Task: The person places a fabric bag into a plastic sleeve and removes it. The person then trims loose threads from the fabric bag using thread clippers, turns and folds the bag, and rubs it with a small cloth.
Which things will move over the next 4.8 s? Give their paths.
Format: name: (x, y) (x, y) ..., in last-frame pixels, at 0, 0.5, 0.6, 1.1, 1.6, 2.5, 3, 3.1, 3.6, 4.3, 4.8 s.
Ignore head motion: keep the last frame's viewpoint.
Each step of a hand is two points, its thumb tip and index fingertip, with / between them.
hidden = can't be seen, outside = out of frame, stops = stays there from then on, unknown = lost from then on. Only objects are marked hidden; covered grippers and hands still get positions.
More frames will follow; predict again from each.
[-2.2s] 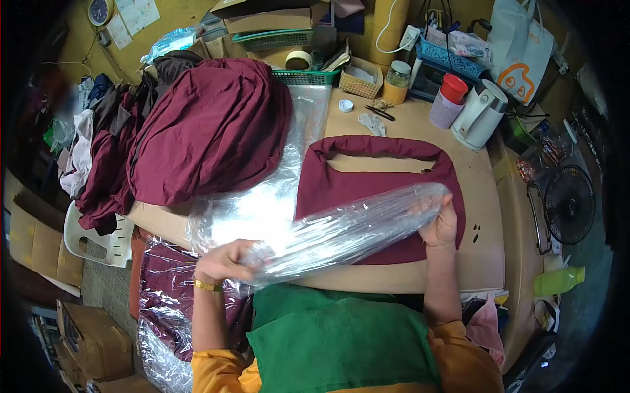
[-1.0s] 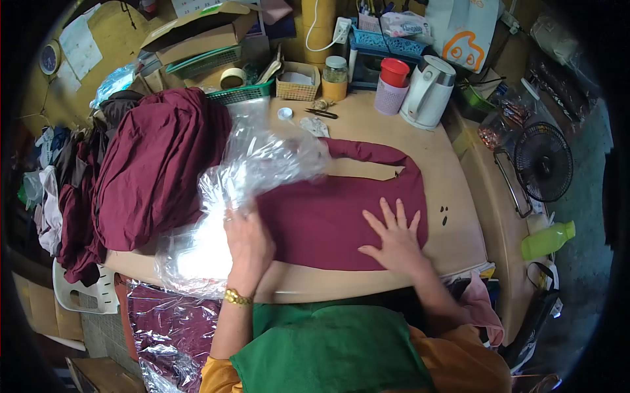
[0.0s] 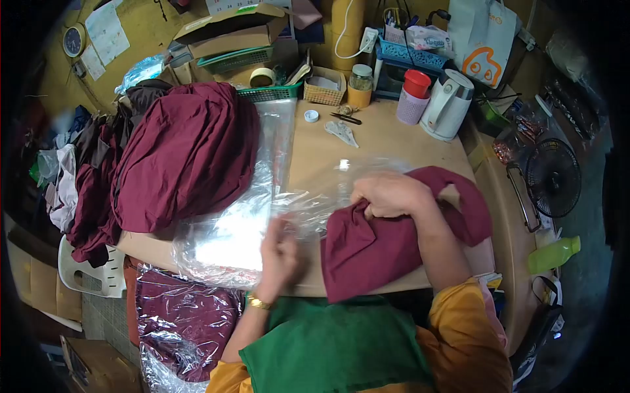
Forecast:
maroon fabric shoulder bag: (384, 241) (378, 244) (377, 248) (411, 168) (351, 175) (342, 177) (368, 186) (361, 189) (338, 213) (327, 219) (319, 190)
clear plastic sleeve: (320, 201) (260, 214) (265, 221) (260, 198) (283, 230) (327, 211) (362, 203) (360, 212) (352, 218) (351, 218) (344, 209)
left hand: (291, 237)/(282, 212) (216, 265)/(198, 243) (175, 253)/(193, 247) (221, 204)/(222, 192) (311, 266)/(304, 241) (324, 259)/(324, 244) (355, 272)/(354, 266) (368, 307)/(370, 303) (353, 294)/(354, 278) (413, 225)/(415, 211) (337, 276)/(352, 248)
right hand: (369, 216)/(367, 205) (368, 223)/(365, 209) (370, 233)/(369, 218) (444, 166)/(445, 152) (409, 204)/(403, 184) (374, 162)/(380, 151) (332, 232)/(318, 219) (323, 231)/(308, 202) (314, 200)/(314, 175) (299, 210)/(294, 172) (316, 184)/(316, 168)

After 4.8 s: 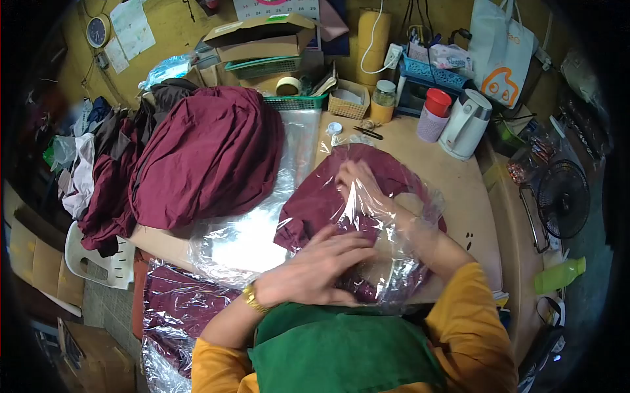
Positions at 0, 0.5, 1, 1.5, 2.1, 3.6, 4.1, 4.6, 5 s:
maroon fabric shoulder bag: (340, 201) (355, 201) (365, 215) (360, 231) (356, 225) (310, 232) (316, 225) (310, 218) (324, 223)
clear plastic sleeve: (364, 221) (367, 224) (372, 225) (373, 230) (370, 225) (350, 240) (373, 232) (373, 234) (377, 230)
left hand: (355, 284)/(373, 259) (369, 298)/(382, 286) (297, 232)/(288, 245) (305, 251)/(296, 234) (305, 260)/(300, 257) (285, 159)/(290, 147) (307, 155)/(304, 135) (432, 248)/(423, 200) (478, 232)/(476, 228)
right hand: (337, 196)/(338, 180) (328, 238)/(313, 211) (327, 271)/(298, 247) (339, 190)/(348, 162) (326, 189)/(324, 156) (414, 178)/(420, 159) (475, 196)/(474, 195) (469, 216)/(471, 217) (402, 237)/(390, 228)

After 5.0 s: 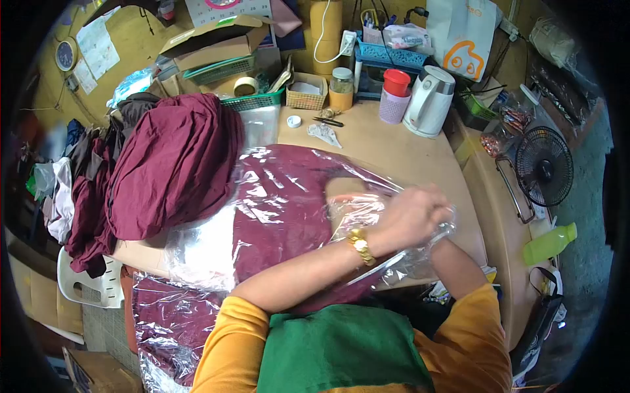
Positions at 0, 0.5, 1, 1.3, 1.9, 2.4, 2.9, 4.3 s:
maroon fabric shoulder bag: (285, 216) (329, 223) (319, 230) (315, 218) (269, 208) (273, 225) (271, 223) (250, 217)
clear plastic sleeve: (335, 216) (352, 225) (357, 222) (357, 227) (327, 205) (322, 225) (320, 226) (304, 214)
left hand: (445, 207)/(442, 203) (358, 226)/(367, 197) (276, 229)/(267, 227) (268, 230)/(263, 226) (226, 240)/(222, 228) (278, 220)/(258, 191) (276, 219)/(253, 193) (337, 220)/(342, 171)
right hand: (363, 221)/(350, 213) (291, 203)/(293, 171) (292, 203)/(289, 175) (418, 265)/(405, 260) (431, 189)/(428, 196) (382, 175)/(376, 168) (421, 204)/(419, 205) (339, 226)/(336, 203)

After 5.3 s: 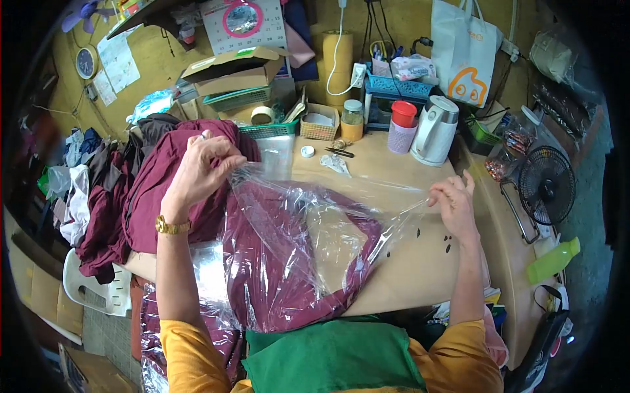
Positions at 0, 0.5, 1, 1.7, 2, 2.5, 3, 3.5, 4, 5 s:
clear plastic sleeve: (310, 236) (315, 238) (312, 237) (298, 247) (302, 250) (296, 250) (298, 248) (297, 247) stops
left hand: (244, 160)/(229, 164) (240, 164)/(233, 174) (239, 170)/(222, 166) (346, 226)/(343, 185) (321, 244)/(331, 241) (333, 248)/(327, 247) (327, 238)/(341, 222) (329, 243)/(329, 238) (320, 255)/(313, 255) (339, 246)/(335, 242)
right hand: (433, 197)/(434, 191) (428, 206)/(433, 205) (435, 210)/(443, 206) (334, 222)/(332, 214) (361, 202)/(362, 207) (338, 218)/(341, 216) (358, 209)/(326, 207) (339, 221)/(339, 207) (326, 253)/(332, 249) (356, 240)/(355, 238)

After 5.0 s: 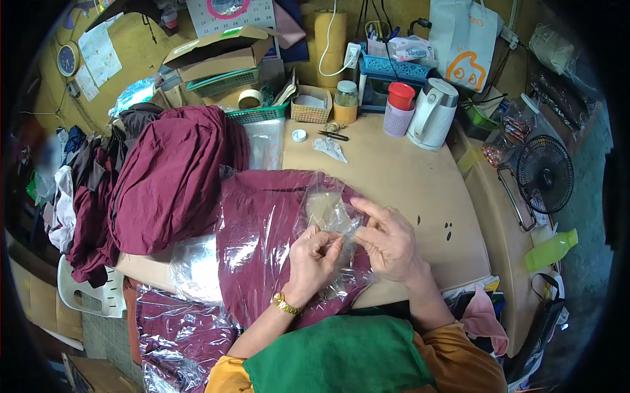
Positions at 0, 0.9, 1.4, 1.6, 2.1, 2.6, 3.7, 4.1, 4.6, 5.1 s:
maroon fabric shoulder bag: (264, 241) (264, 241) (264, 241) (264, 241) (264, 241) (264, 241) (284, 235) (287, 234) (299, 240) (395, 206)
clear plastic sleeve: (293, 244) (291, 245) (291, 246) (291, 247) (294, 245) (330, 238) (332, 238) (333, 238) (341, 218) (327, 211)
left hand: (340, 239)/(336, 235) (342, 245)/(338, 238) (347, 251)/(345, 239) (345, 248)/(338, 240) (347, 249)/(349, 232) (324, 241)/(315, 212) unknown
right hand: (360, 234)/(360, 233) (343, 234)/(347, 232) (351, 241)/(347, 235) (354, 240)/(350, 235) (356, 232)/(347, 242) (436, 179)/(430, 178) (451, 188)/(457, 182) (426, 167)/(430, 164) (450, 169)/(443, 150) (444, 205)/(439, 189)

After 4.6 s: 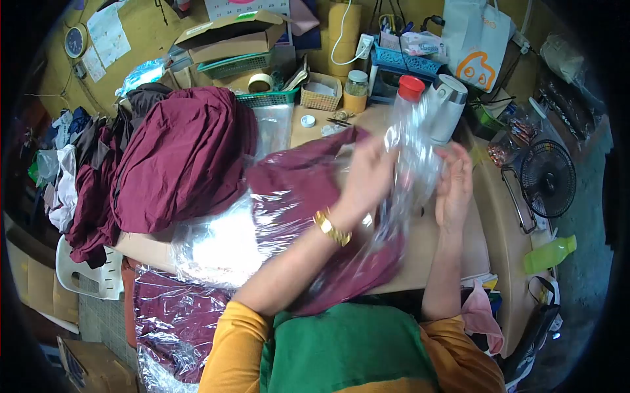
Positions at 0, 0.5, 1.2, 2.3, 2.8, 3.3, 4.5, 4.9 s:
maroon fabric shoulder bag: (310, 216) (399, 192) (376, 215) (375, 209) (375, 209) (375, 210) (369, 209) (377, 199)
clear plastic sleeve: (349, 201) (334, 194) (326, 212) (319, 219) (318, 219) (312, 223) (322, 214) (327, 216)
left hand: (398, 146)/(400, 151) (223, 227)/(249, 212) (229, 199)/(220, 197) (230, 202)/(230, 216) (222, 207)/(225, 200) (244, 260)/(239, 255) (275, 203)/(259, 183) unknown
right hand: (458, 160)/(452, 142) (449, 197)/(444, 181) (364, 159)/(372, 157) (355, 166)/(363, 147) (356, 167)/(363, 148) (355, 166)/(363, 148) (356, 161)/(359, 146) (341, 263)/(342, 226)

